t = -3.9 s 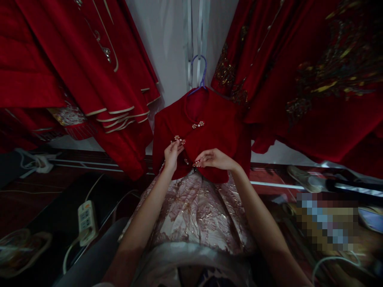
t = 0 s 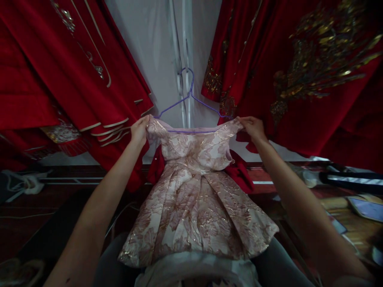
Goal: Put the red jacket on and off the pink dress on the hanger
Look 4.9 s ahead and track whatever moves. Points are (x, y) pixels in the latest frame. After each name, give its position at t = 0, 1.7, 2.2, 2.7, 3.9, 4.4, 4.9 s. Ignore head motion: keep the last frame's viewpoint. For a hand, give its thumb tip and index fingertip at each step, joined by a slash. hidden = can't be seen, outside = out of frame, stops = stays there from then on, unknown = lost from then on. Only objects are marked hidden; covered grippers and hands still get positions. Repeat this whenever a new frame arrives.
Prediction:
red jacket: (238, 171) (238, 171) (238, 171) (238, 171) (238, 171) (238, 171) (158, 168)
left hand: (151, 117)/(151, 117) (198, 142)/(198, 143) (162, 124)/(163, 125) (141, 131)/(142, 131) (154, 115)/(154, 114) (148, 119)/(152, 125) (159, 155)/(156, 156)

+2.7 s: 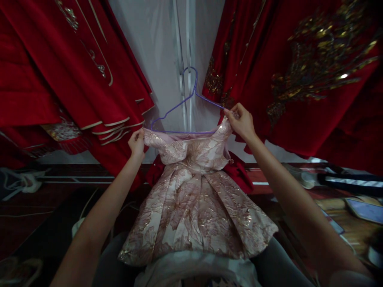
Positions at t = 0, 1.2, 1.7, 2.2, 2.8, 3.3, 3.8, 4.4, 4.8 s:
red jacket: (238, 172) (238, 172) (238, 172) (158, 168) (151, 149) (175, 143) (183, 131) (197, 125) (197, 143)
pink brocade dress: (196, 193) (196, 192) (197, 192) (200, 189) (201, 191) (202, 191) (195, 214) stops
purple wire hanger: (193, 104) (193, 104) (194, 104) (195, 103) (195, 104) (196, 101) (192, 96) stops
left hand: (142, 131)/(143, 131) (156, 114)/(156, 114) (149, 118)/(153, 125) (160, 155)/(156, 156) (161, 105)/(158, 107) (180, 109)/(181, 113) (177, 115)/(176, 115) (183, 118)/(180, 118) (195, 133)/(194, 129)
right hand: (226, 110)/(231, 115) (225, 112)/(231, 116) (225, 112)/(230, 117) (225, 111)/(231, 116) (226, 110)/(229, 115) (216, 114)/(221, 120) unknown

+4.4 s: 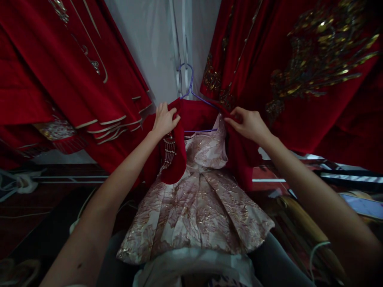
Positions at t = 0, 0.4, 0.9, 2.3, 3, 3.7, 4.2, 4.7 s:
red jacket: (194, 124) (195, 141) (195, 142) (194, 141) (194, 137) stops
left hand: (180, 116)/(178, 116) (193, 132)/(192, 127) (187, 138)/(184, 134) (193, 137)/(192, 138) (190, 137)/(197, 138) (179, 152)/(180, 154) (174, 147)/(171, 145) (174, 146)/(173, 144)
right hand: (227, 120)/(232, 117) (192, 114)/(195, 121) (194, 135)/(193, 129) (193, 135)/(191, 127) (200, 145)/(203, 134) (181, 160)/(186, 151) (182, 149)/(182, 143) (178, 144)/(178, 140)

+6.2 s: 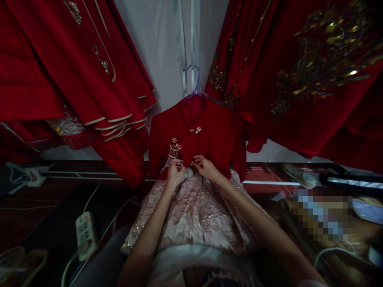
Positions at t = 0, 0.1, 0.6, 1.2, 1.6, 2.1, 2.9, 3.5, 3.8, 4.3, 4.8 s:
left hand: (184, 167)/(181, 162) (186, 167)/(181, 163) (187, 168)/(185, 164) (187, 169)/(186, 165) (188, 169)/(188, 166) (182, 167)/(179, 161) (187, 168)/(186, 165) (187, 167)/(185, 167) (186, 167)/(185, 167) (177, 145)/(179, 144) (182, 143)/(183, 145)
right hand: (196, 164)/(194, 160) (193, 167)/(193, 161) (190, 168)/(194, 166) (191, 166)/(193, 165) (191, 165)/(192, 165) (196, 165)/(198, 159) (191, 166)/(191, 162) (189, 166)/(190, 165) (188, 167)/(189, 165) (195, 171)/(194, 166) (196, 172)/(195, 166)

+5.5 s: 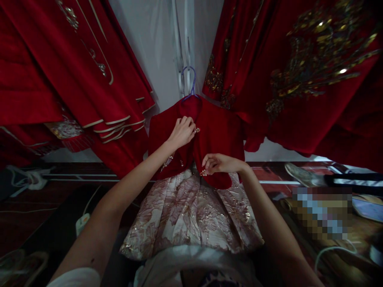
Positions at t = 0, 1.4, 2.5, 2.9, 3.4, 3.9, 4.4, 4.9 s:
red jacket: (199, 140) (205, 136) (235, 165) stops
pink brocade dress: (191, 210) (191, 210) (194, 188) (195, 191) (197, 196) (196, 196) (197, 193) (195, 189)
purple wire hanger: (192, 92) (192, 92) (192, 92) (192, 92) (192, 102) (190, 104) (192, 103) (193, 102)
left hand: (195, 132)/(195, 130) (156, 118)/(152, 111) (155, 117)/(159, 121) (158, 138)/(157, 142) (199, 143)/(197, 143) (190, 152)/(187, 153) (201, 152)/(200, 153) (156, 127)/(158, 130)
right hand: (208, 175)/(204, 167) (196, 118)/(208, 109) (228, 110)/(229, 114) (236, 129)/(237, 132) (230, 136)/(228, 138) (246, 129)/(246, 132) (226, 111)/(228, 114) (227, 107)/(231, 111)

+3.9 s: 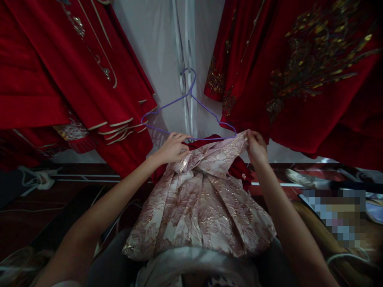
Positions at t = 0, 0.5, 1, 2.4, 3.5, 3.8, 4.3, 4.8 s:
red jacket: (238, 167) (238, 167) (238, 167) (237, 168) (148, 151) (152, 150) (162, 147) (171, 144)
pink brocade dress: (197, 198) (199, 195) (197, 191) (196, 188) (198, 190) stops
left hand: (191, 153)/(189, 154) (203, 153)/(202, 154) (158, 129)/(160, 131) (161, 153)/(159, 155) (155, 132)/(154, 132) (153, 128)/(149, 125) unknown
right hand: (249, 130)/(249, 133) (228, 112)/(230, 115) (229, 108)/(234, 112) (228, 109)/(234, 114) (228, 108)/(233, 113) (229, 107)/(234, 112) (227, 107)/(232, 113) (216, 113)/(226, 117)

